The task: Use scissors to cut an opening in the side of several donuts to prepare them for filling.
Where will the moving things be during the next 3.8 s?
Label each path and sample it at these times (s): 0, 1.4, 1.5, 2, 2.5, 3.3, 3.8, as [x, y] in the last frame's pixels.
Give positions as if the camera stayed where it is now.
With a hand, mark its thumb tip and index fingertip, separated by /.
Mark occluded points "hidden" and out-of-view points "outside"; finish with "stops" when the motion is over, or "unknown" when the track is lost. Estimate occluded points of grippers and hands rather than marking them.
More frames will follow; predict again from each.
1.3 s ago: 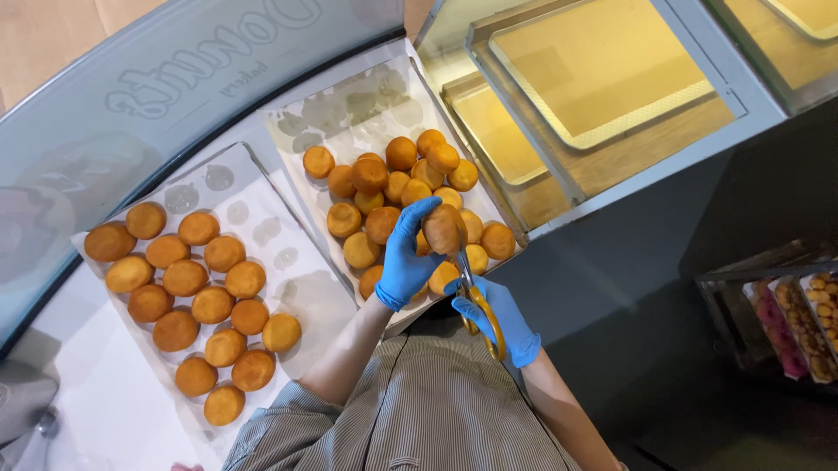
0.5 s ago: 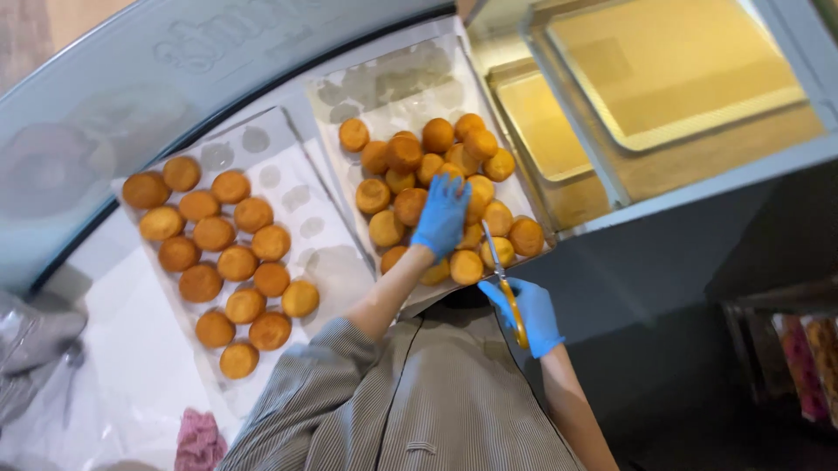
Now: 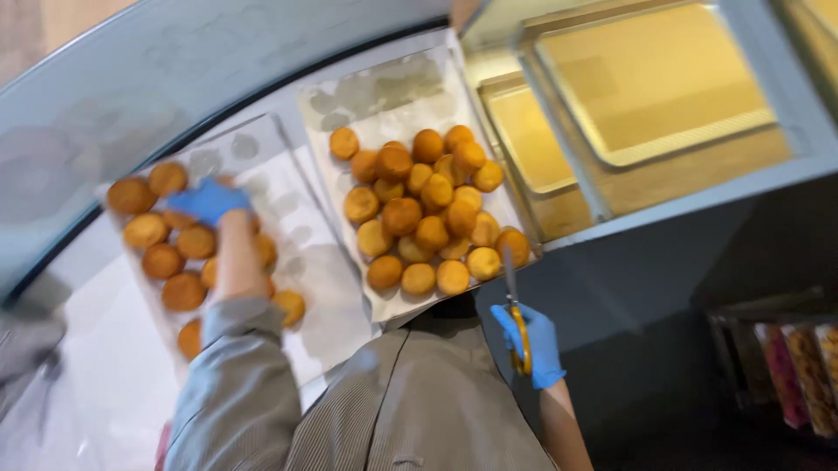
gold-handled scissors: [515, 311] [474, 303] [473, 299] [498, 300] [489, 298] [492, 306] [480, 301]
round golden donut: [219, 190] [454, 247] [449, 250] [410, 257] stops
round golden donut: [242, 237] [242, 237] [242, 237] [242, 237] [305, 202] [481, 231] [468, 239]
left hand: [257, 177]/[225, 170] [456, 270]/[434, 209] [447, 271]/[423, 208] [315, 223]/[301, 208] [316, 209]/[279, 182] [473, 260]/[472, 208] [466, 260]/[459, 212]
right hand: [496, 312]/[501, 318] [454, 305]/[452, 296] [453, 306]/[452, 303] [477, 302]/[480, 308] [469, 309]/[472, 307] [471, 319]/[467, 289] [456, 303]/[454, 288]

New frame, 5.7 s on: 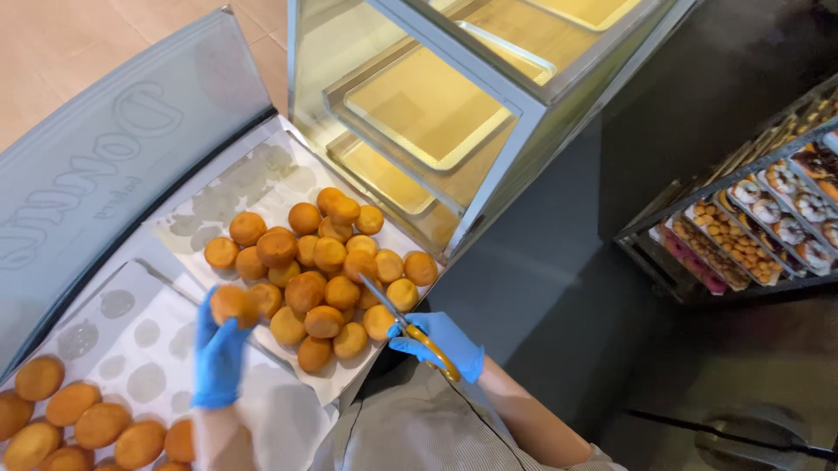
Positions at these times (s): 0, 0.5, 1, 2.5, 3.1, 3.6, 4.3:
gold-handled scissors: [409, 328] [407, 338] [408, 331] [404, 313] [443, 322] [500, 357] [540, 322]
round golden donut: [234, 306] [333, 251] [363, 274] [338, 269] [314, 257] [366, 255] [368, 267]
left hand: [239, 323]/[222, 290] [353, 273]/[312, 223] [373, 299]/[346, 253] [348, 282]/[299, 236] [355, 276]/[295, 225] [427, 301]/[325, 190] [430, 310]/[308, 197]
right hand: [393, 345]/[397, 340] [395, 362]/[378, 336] [389, 349]/[380, 318] [385, 326]/[393, 328] [419, 345]/[410, 316] [460, 393]/[456, 315] [516, 329]/[533, 265]

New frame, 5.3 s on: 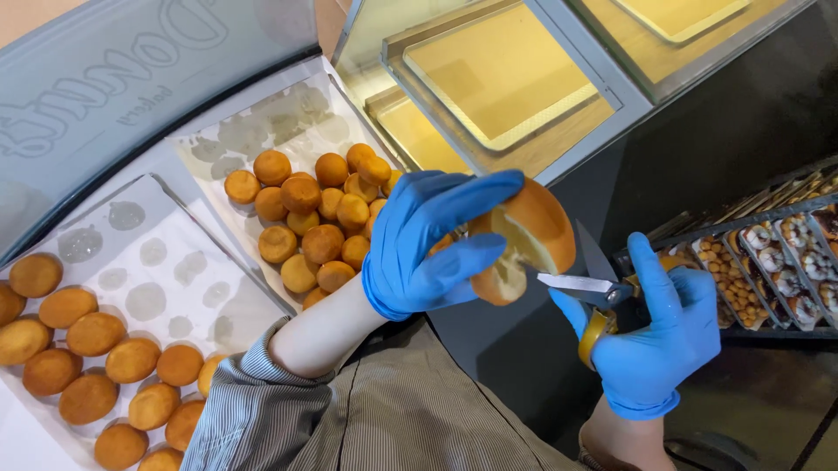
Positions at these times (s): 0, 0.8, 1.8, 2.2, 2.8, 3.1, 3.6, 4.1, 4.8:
gold-handled scissors: [613, 296] [582, 310] [522, 265] [621, 266] [618, 256] [620, 252] [499, 246] [459, 274] [470, 285]
round golden donut: [521, 239] [522, 246] [367, 219] [336, 213] stops
round golden donut: [67, 306] [67, 306] [67, 306] [67, 306] [67, 306] [67, 306] [67, 306] [89, 292] [393, 179]
left hand: [519, 271]/[496, 242] [514, 271]/[482, 248] [424, 203]/[326, 145] [538, 259]/[483, 283] [557, 286]/[532, 293] [571, 279]/[512, 276] [351, 214]/[309, 173] [100, 282]/[57, 290] [402, 218]/[374, 153]
right hand: [557, 293]/[634, 242] [522, 326]/[555, 274] [485, 283]/[493, 242] [557, 288]/[576, 241] [555, 287]/[562, 242] [560, 287]/[565, 239] [469, 265]/[474, 245] [436, 288]/[440, 268] [464, 310]/[435, 285]

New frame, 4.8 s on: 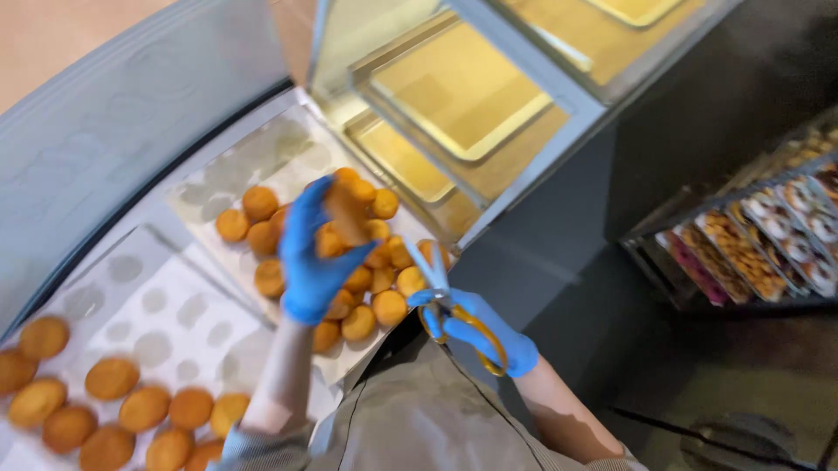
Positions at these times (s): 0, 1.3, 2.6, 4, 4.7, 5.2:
gold-handled scissors: [444, 304] [430, 304] [433, 291] [456, 307] [425, 294] [430, 296]
round golden donut: [346, 213] [396, 254] [395, 226] stops
round golden donut: [111, 378] [111, 378] [111, 383] [395, 217] [385, 256] [291, 178]
left hand: [370, 245]/[329, 186] [400, 276]/[361, 225] [143, 376]/[111, 372] [412, 241]/[372, 186] [395, 275]/[360, 221] [308, 196]/[296, 188]
right hand: [439, 331]/[410, 309] [407, 321]/[413, 302] [416, 307]/[421, 297] [439, 326]/[425, 299] [406, 313]/[408, 299] [411, 308]/[416, 295]

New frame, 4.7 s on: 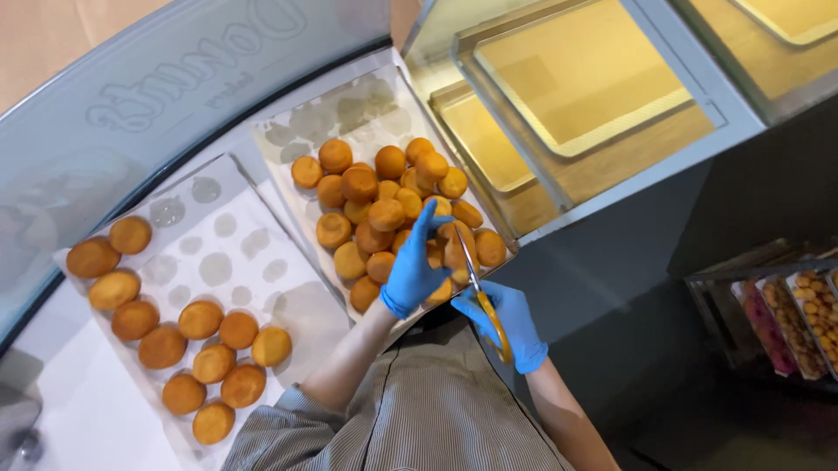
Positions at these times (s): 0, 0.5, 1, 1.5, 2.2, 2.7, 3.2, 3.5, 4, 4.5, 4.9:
gold-handled scissors: [479, 293] [482, 296] [482, 287] [446, 296] [458, 305] [442, 291] [441, 285] [484, 294] [464, 294] [460, 303] [475, 312]
round golden donut: [457, 246] [371, 142] [362, 144] stops
round golden donut: [130, 234] [130, 234] [141, 231] [282, 204] [382, 215] [401, 237] [385, 166] stops
round golden-brown donut: [92, 256] [92, 256] [92, 256] [92, 256] [92, 256] [92, 256] [92, 256] [92, 256] [138, 242] [325, 204] [447, 207]
left hand: [451, 266]/[433, 203] [379, 164]/[368, 153] [170, 236]/[151, 221] [328, 228]/[298, 185] [407, 246]/[383, 187] [414, 264]/[394, 213] [381, 177]/[383, 144] [279, 181]/[272, 169] [161, 250]/[115, 236] [344, 227]/[310, 194] [451, 236]/[428, 177]
right hand: [456, 306]/[460, 293] [460, 303]/[467, 291] [463, 297]/[469, 289] [429, 316]/[422, 285] [443, 328]/[431, 286] [419, 308]/[424, 287] [421, 299]/[434, 298] [464, 307]/[468, 302] [446, 306]/[453, 300] [445, 318]/[438, 300] [455, 330]/[446, 296]

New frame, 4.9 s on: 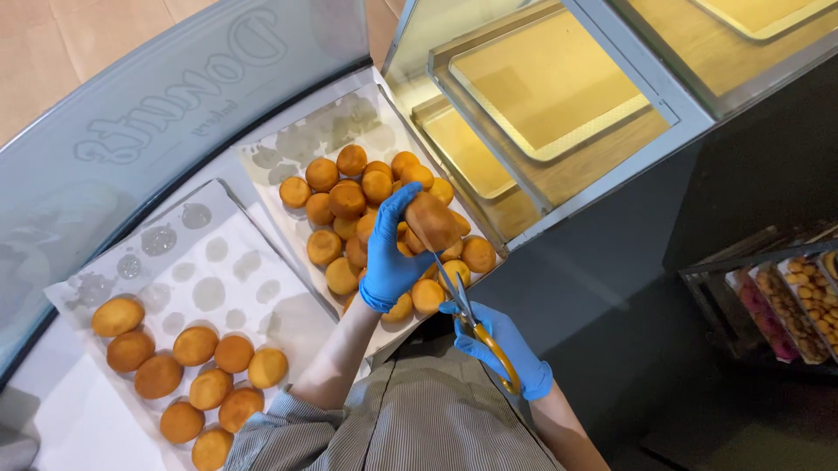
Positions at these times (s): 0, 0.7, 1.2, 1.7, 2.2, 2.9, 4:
gold-handled scissors: [471, 323] [447, 327] [489, 320] [478, 309] [454, 308] [448, 310] [525, 288]
round golden-brown donut: [431, 221] [421, 285] [420, 282] [425, 278] stops
round golden donut: [195, 345] [195, 345] [195, 345] [202, 329] [281, 261] [401, 265] [431, 205]
left hand: [442, 249]/[414, 191] [434, 307]/[391, 251] [428, 311]/[431, 269] [213, 323]/[196, 323] [331, 271]/[294, 224] [428, 294]/[401, 241] [212, 232]/[176, 225]
right hand: [452, 343]/[442, 309] [425, 341]/[432, 336] [471, 331]/[474, 328] [460, 322]/[464, 321] [436, 327]/[425, 301] [427, 327]/[421, 303] [508, 294]/[503, 295]

